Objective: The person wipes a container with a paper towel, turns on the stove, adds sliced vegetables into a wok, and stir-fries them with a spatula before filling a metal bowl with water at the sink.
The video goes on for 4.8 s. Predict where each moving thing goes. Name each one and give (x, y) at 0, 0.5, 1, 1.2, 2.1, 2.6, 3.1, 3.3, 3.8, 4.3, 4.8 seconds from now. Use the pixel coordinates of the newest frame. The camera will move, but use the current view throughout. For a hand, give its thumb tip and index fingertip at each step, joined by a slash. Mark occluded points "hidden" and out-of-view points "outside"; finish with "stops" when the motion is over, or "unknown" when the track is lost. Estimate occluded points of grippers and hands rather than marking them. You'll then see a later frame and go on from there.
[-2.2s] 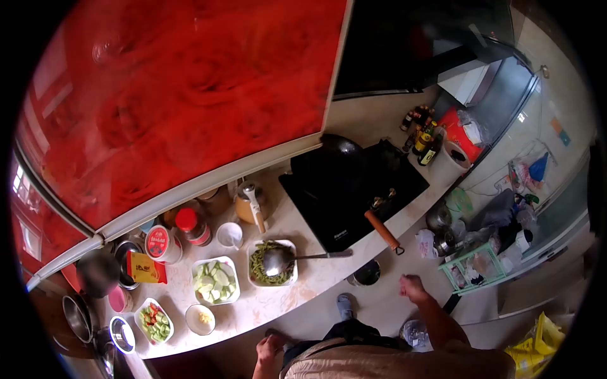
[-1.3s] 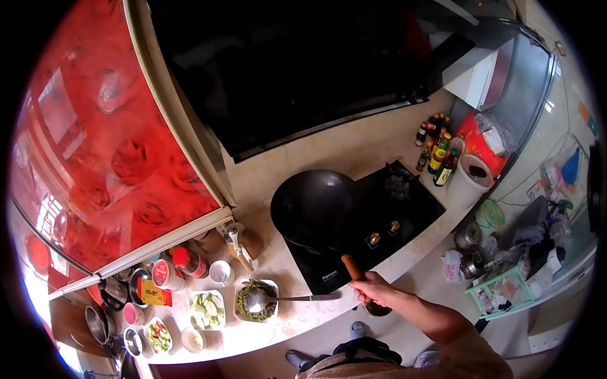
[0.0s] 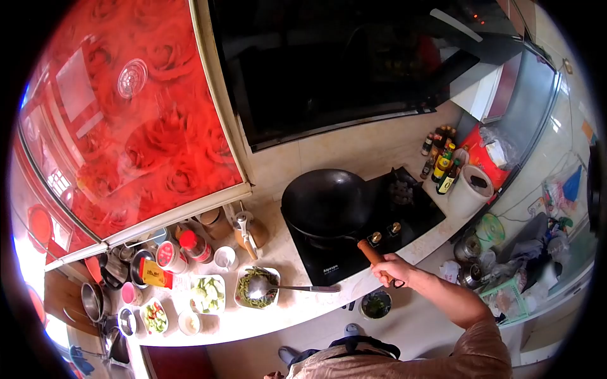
metal spatula: (276, 287) (276, 287) (276, 287) (276, 287) (276, 287) (276, 287) (293, 287) (291, 287) (278, 286) (294, 271) (302, 265)
white square dish with pink flower print: (208, 294) (208, 294) (208, 294) (208, 294) (208, 294) (208, 294) (208, 294) (209, 292) (211, 294) (206, 292) (243, 303)
pale green vegetable slices: (207, 294) (207, 294) (207, 294) (207, 294) (207, 294) (207, 294) (207, 294) (207, 294) (205, 293) (201, 291) (242, 298)
left hand: (277, 368)/(279, 370) (274, 364)/(276, 366) (276, 371)/(279, 373) (275, 365)/(277, 367) (331, 330)/(334, 321) (290, 336)/(288, 326) (207, 311)/(201, 310) (203, 291)/(186, 287) (212, 309)/(213, 310) (206, 308)/(205, 306) (239, 323)/(238, 307)
right hand: (373, 269)/(376, 270) (354, 281)/(356, 278) (352, 278)/(353, 277) (353, 276)/(355, 277) (327, 329)/(328, 323) (325, 319)/(325, 312) (319, 293)/(319, 283) (319, 296)/(321, 287) (305, 312)/(304, 316) (310, 320)/(315, 321) (322, 321)/(327, 325)

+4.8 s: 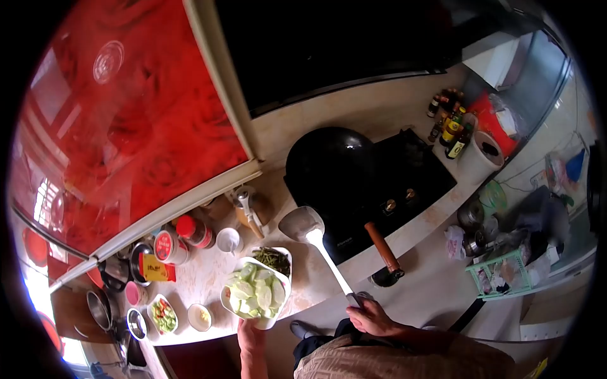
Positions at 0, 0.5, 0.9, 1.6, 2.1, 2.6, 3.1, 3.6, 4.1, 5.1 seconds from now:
metal spatula: (320, 247) (436, 199) (432, 201) (417, 170) (421, 166) (424, 189) (412, 189) (406, 182) (356, 177) (363, 192)
white square dish with pink flower print: (255, 293) (280, 289) (274, 284) (295, 253) (306, 269) (289, 305) (284, 310) (294, 269) (312, 188) (310, 179)
pale green vegetable slices: (255, 291) (278, 288) (271, 284) (288, 255) (295, 271) (282, 302) (279, 304) (285, 266) (299, 191) (314, 185)
left hand: (256, 319)/(251, 300) (280, 315)/(277, 302) (277, 314)/(268, 297) (304, 284)/(293, 261) (324, 302)/(307, 280) (298, 338)/(287, 315) (291, 342)/(282, 323) (293, 302)/(287, 280) (300, 199)/(299, 197) (304, 153)/(286, 172)
right hand: (348, 310)/(353, 313) (431, 263)/(431, 270) (431, 263)/(430, 270) (436, 223)/(437, 230) (444, 215)/(442, 223) (439, 239)/(437, 247) (433, 238)/(431, 245) (427, 234)/(425, 241) (388, 221)/(387, 228) (380, 215)/(384, 220)

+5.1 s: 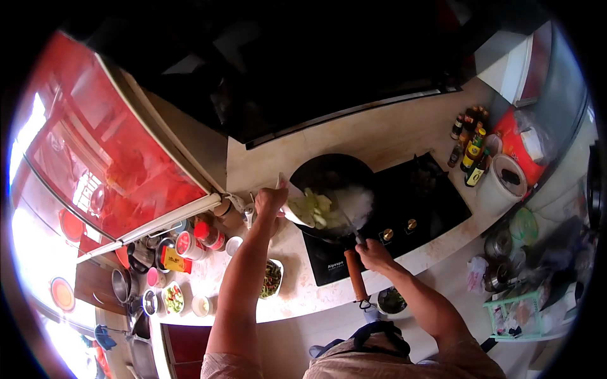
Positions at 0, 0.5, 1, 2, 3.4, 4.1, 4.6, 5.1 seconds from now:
metal spatula: (347, 220) (355, 220) (357, 212) (356, 220) (354, 179) (334, 204) (340, 221) (336, 215)
white square dish with pink flower print: (296, 204) (278, 202) (292, 195) (217, 264) (214, 281) stops
pale green vegetable slices: (311, 208) (330, 203) (330, 203) (330, 203) (330, 203) (316, 208) (319, 211) (319, 201)
white dish of green beans: (269, 279) (269, 279) (269, 279) (269, 279) (269, 279) (256, 275) stops
left hand: (286, 182)/(274, 196) (260, 205)/(263, 205) (275, 197)/(272, 190) (214, 282)/(216, 279) (227, 304)/(232, 305) (258, 299)/(259, 299) (252, 301)/(259, 301) (353, 268)/(364, 272)
right hand: (357, 245)/(365, 250) (369, 244)/(375, 231) (369, 232)/(374, 215) (366, 240)/(369, 223) (375, 183)/(384, 190) (343, 206)/(352, 207) (374, 241)/(377, 226) (359, 231)/(362, 219)

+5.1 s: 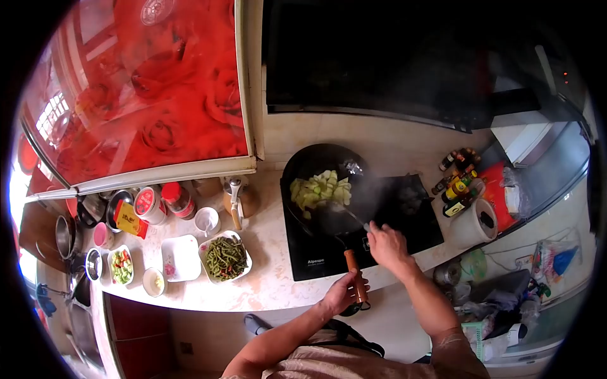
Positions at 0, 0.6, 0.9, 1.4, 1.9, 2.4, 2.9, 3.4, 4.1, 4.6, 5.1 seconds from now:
metal spatula: (351, 214) (353, 212) (362, 221) (376, 207) (345, 199) (368, 197) (343, 200) (356, 210) (375, 178) (374, 184) (337, 190)
pale green vegetable slices: (321, 192) (333, 199) (338, 198) (336, 194) (321, 196) (319, 208) (316, 190) (323, 202) (325, 197) (320, 204) (313, 199)
left hand: (353, 272)/(360, 276) (338, 275)/(344, 278) (341, 275)/(348, 280) (339, 277)/(346, 282) stops
right hand: (373, 236)/(375, 225) (379, 233)/(373, 218) (390, 244)/(388, 229) (389, 219)/(390, 217) (368, 206)/(372, 215) (394, 208)/(402, 208) (361, 208)/(362, 217) (396, 242)/(391, 222) (395, 194)/(398, 195) (402, 187)/(409, 187) (370, 202)/(378, 202)

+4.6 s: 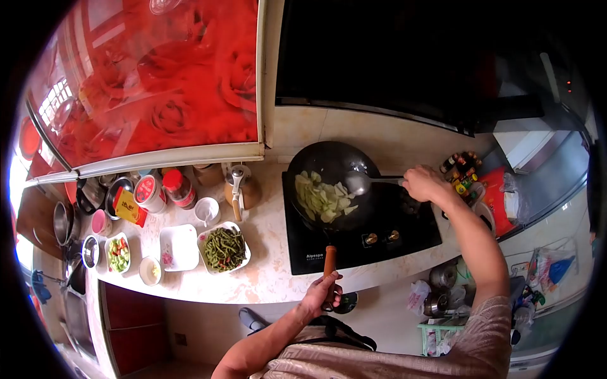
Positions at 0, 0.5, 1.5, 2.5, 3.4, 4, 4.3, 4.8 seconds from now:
metal spatula: (377, 180) (339, 184) (350, 183) (371, 200) (362, 170) (343, 168) (350, 199) (369, 208)
pale green vegetable slices: (322, 197) (316, 192) (320, 186) (321, 197) (325, 195) (329, 197) (334, 198) (337, 194)
right hand: (404, 185)/(411, 184) (372, 198)/(379, 198) (377, 197)/(382, 199) (392, 204)/(401, 204) (381, 183)/(387, 177) (370, 174)/(371, 169) (381, 207)/(378, 195) (400, 234)/(402, 221)

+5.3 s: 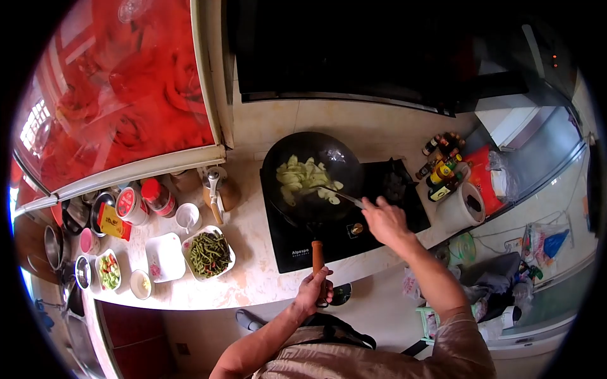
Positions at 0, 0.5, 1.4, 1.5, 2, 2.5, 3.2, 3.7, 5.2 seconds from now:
metal spatula: (337, 193) (346, 170) (342, 176) (358, 180) (320, 176) (340, 170) (337, 172) (320, 190) (334, 176)
pale green vegetable slices: (306, 179) (304, 179) (298, 194) (301, 195) (292, 176) (300, 187) (300, 192) (296, 189) (303, 179)
left hand: (325, 268)/(331, 274) (325, 269)/(330, 274) (325, 269)/(330, 274) (324, 269)/(330, 274) (322, 269)/(328, 274) (308, 292)/(314, 285) outside outside (318, 264)/(326, 268)
right hand: (369, 215)/(369, 202) (379, 191)/(381, 186) (375, 190)/(383, 186) (384, 186)/(393, 184) (347, 188)/(354, 198) (378, 190)/(385, 185) (378, 178)/(387, 177) (350, 196)/(357, 205) (355, 203)/(357, 190)

